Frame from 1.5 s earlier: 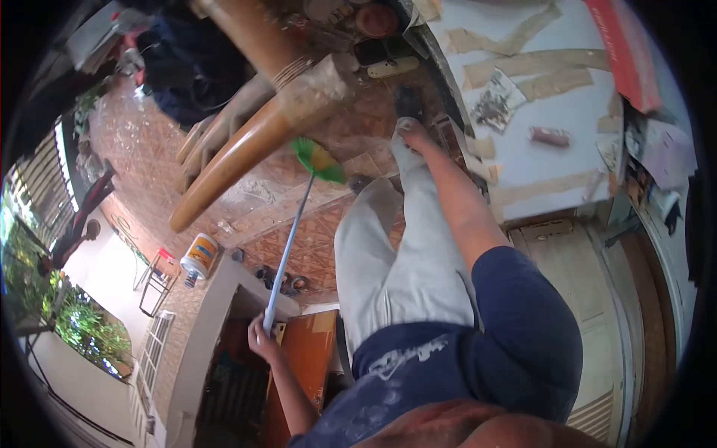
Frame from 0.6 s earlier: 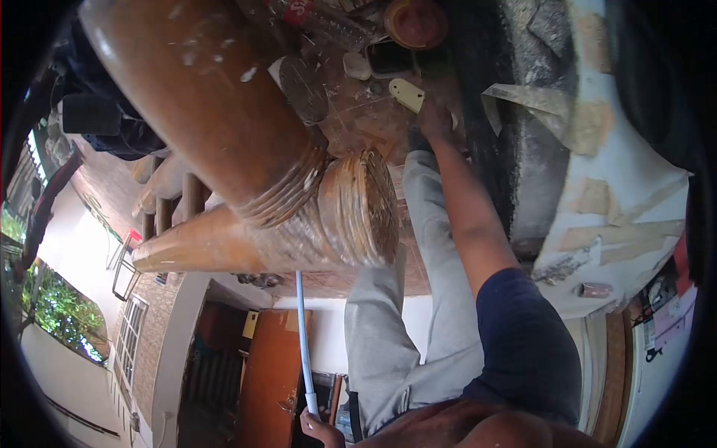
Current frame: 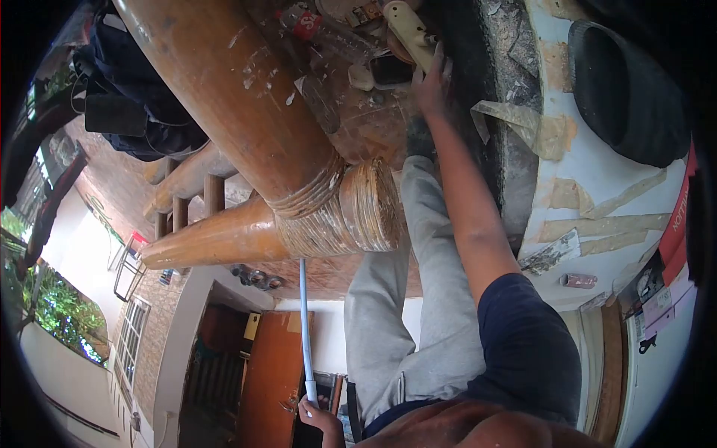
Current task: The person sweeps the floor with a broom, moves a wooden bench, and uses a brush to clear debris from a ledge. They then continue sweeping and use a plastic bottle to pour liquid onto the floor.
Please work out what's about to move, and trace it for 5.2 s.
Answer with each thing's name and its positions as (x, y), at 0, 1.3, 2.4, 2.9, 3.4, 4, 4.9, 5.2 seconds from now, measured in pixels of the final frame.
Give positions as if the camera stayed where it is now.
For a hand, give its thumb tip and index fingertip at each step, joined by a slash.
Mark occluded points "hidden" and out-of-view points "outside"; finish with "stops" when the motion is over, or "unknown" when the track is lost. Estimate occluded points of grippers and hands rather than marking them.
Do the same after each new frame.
green broom with light blue handle: (305, 308) (307, 335) (311, 326) (305, 303) (296, 299) (300, 307) (296, 318) (304, 328)
cream scrub brush with red bristles: (413, 38) (416, 43) (416, 43) (416, 43) (416, 43) (403, 72) (385, 116) (385, 116)
gray rectangular plastic scoop: (391, 71) hidden (386, 95) (389, 19) (396, 0) (365, 17) (365, 17) (353, 31)
left hand: (304, 399)/(311, 395) (308, 395)/(311, 391) (317, 397)/(320, 392) (317, 397)/(319, 390) (301, 398)/(304, 391) (305, 398)/(307, 391) (296, 394)/(297, 388) (309, 394)/(310, 391)
right hand: (424, 63)/(441, 43) (351, 67)/(349, 48) (405, 108)/(410, 108) (413, 51)/(411, 59) (411, 21)/(406, 29) (414, 67)/(412, 75) (364, 50)/(360, 38) (365, 51)/(372, 44)

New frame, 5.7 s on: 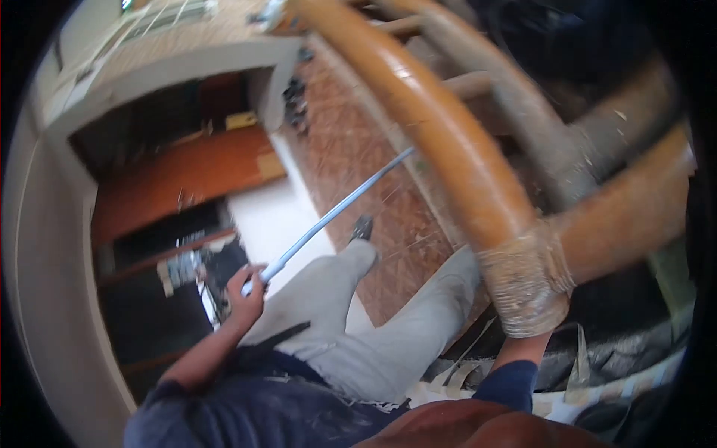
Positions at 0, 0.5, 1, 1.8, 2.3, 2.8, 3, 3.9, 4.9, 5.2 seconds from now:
green broom with light blue handle: (332, 214) (342, 222) (345, 229) (359, 222) (309, 278) (264, 290) (272, 281) (356, 224) (316, 222) (338, 223)
cream scrub brush with red bristles: (540, 231) (540, 231) (540, 231) (525, 239) (449, 332) (484, 447) outside outside stops
gray rectangular plastic scoop: (618, 237) (615, 254) (607, 256) stops
clear plastic bottle with red label: (598, 171) (598, 171) (598, 171) (598, 171) (598, 171) (598, 171) (598, 171) (598, 171) (598, 171) (588, 191)
left hand: (258, 274)/(264, 271) (254, 285)/(261, 280) (258, 290)/(263, 287) (256, 284)/(263, 278) (243, 275)/(253, 269) (226, 280)/(232, 269) (222, 270)/(229, 259) (282, 275)/(288, 267) (293, 253)/(295, 240) (292, 280)/(293, 266)
right hand: (592, 203)/(587, 201) (597, 253)/(589, 248) (534, 240)/(542, 244) (513, 246)/(523, 238) (432, 363)/(447, 363) outside outside (576, 196)/(583, 196) (555, 185)/(564, 173) (547, 203)/(560, 195)

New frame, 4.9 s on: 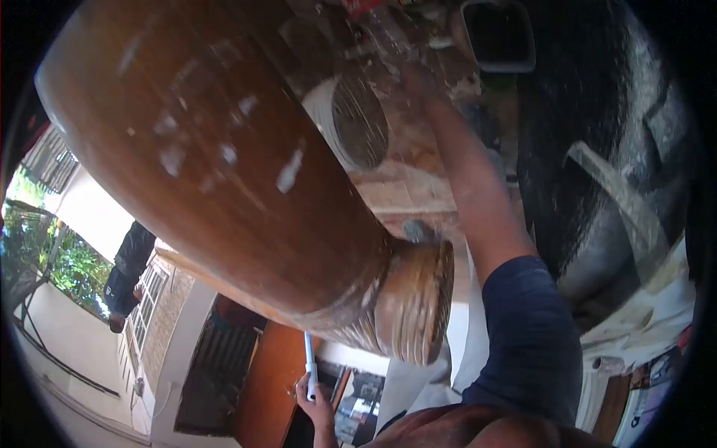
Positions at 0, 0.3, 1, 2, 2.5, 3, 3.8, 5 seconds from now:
green broom with light blue handle: (309, 353) (317, 341) (312, 427) (327, 441) (314, 441) (277, 413) (289, 387) (355, 270)
clear plastic bottle with red label: (383, 28) (388, 52) outside hidden hidden (649, 368) stops
left hand: (317, 383)/(310, 375) (331, 400)/(324, 391) (326, 435)/(322, 429) (324, 444)/(320, 439) (312, 445)/(309, 440) (278, 429)/(276, 425) outside (317, 386)/(318, 392)
right hand: (403, 78)/(392, 61) (409, 108)/(403, 85) outside/(501, 440) (601, 419)/(620, 418) (598, 419)/(620, 428) (563, 414)/(582, 403) (359, 313)/(375, 300) (420, 169)/(422, 161)

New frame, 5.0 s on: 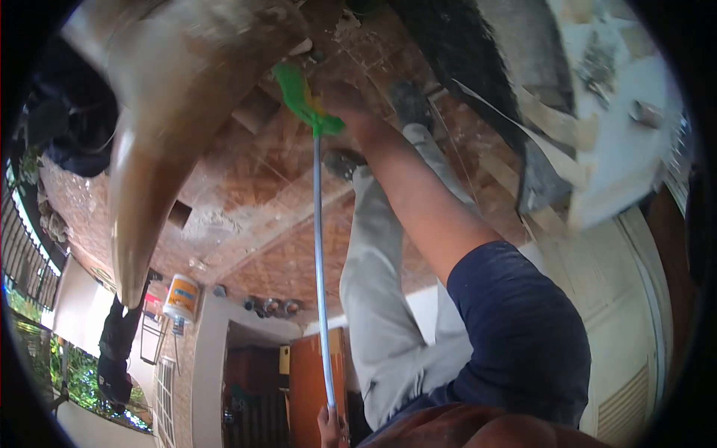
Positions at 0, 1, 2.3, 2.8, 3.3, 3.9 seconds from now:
green broom with light blue handle: (318, 246) (312, 244) (387, 270) (368, 272) (354, 273) (353, 261)
left hand: (332, 406)/(337, 413) (326, 402)/(334, 412) (400, 429)/(413, 436) (407, 435)/(424, 440) (394, 436)/(412, 438) (391, 437)/(407, 436)
right hand: (326, 95)/(327, 91) (389, 127)/(392, 110) (366, 193)/(377, 172) (340, 189)/(344, 169) (325, 182)/(327, 162) (333, 177)/(335, 149)

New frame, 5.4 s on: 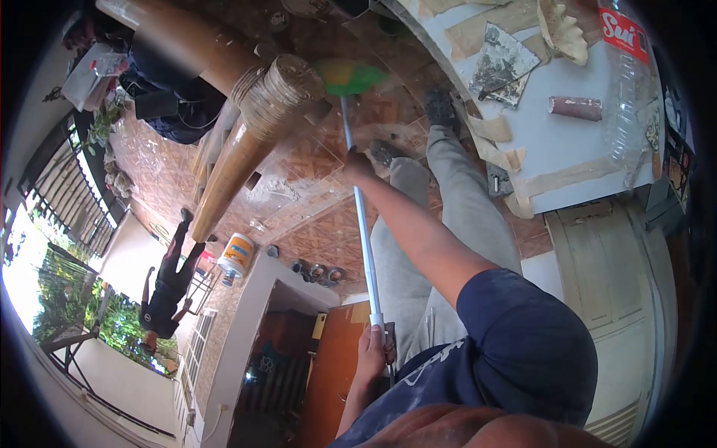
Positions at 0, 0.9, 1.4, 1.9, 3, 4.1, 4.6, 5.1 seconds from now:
green broom with light blue handle: (361, 211) (326, 235) (279, 280) (335, 282) (273, 303) (308, 300) (257, 304) (251, 312)
left hand: (375, 328)/(389, 333) (285, 309)/(294, 307) (271, 336)/(278, 337) (313, 328)/(314, 326) (257, 338)/(258, 336) (288, 342)/(294, 341) (249, 340)/(253, 339) (241, 344)/(245, 344)
right hand: (351, 164)/(357, 149) (353, 170)/(362, 161) (282, 227)/(285, 222) (353, 230)/(357, 226) (291, 271)/(294, 269) (322, 259)/(326, 257) (268, 277)/(269, 277) (266, 287)/(267, 286)

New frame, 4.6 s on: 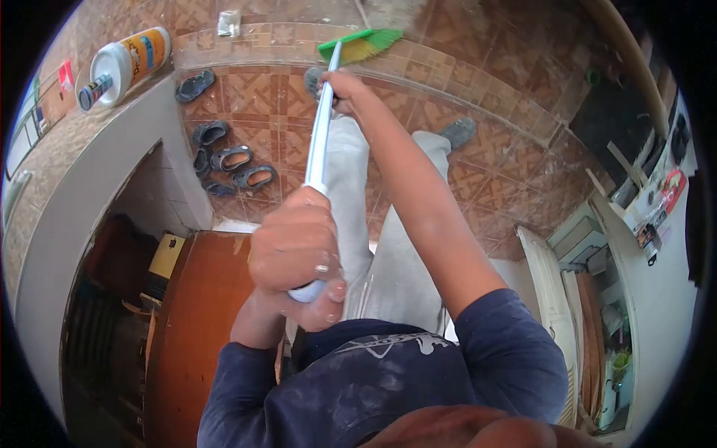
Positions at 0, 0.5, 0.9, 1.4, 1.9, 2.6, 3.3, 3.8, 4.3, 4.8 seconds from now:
green broom with light blue handle: (324, 112) (228, 133) (143, 132) (322, 103) (223, 77) (422, 59) (263, 62) (121, 75) (63, 127) (112, 136)
left hand: (358, 284)/(320, 277) (127, 295)/(143, 294) (93, 298)/(109, 288) (196, 198)/(212, 199) (161, 245)/(175, 245) (339, 142)/(347, 145) (107, 253)/(136, 250) (56, 185)/(69, 179) (37, 256)/(48, 251) (71, 232)/(71, 226)
right hand: (320, 77)/(322, 80) (282, 97)/(287, 97) (190, 85)/(196, 83) (369, 78)/(371, 82) (254, 41)/(260, 42) (430, 42)/(434, 44) (316, 40)/(324, 39) (171, 36)/(180, 35) (112, 74)/(122, 64) (161, 90)/(164, 93)

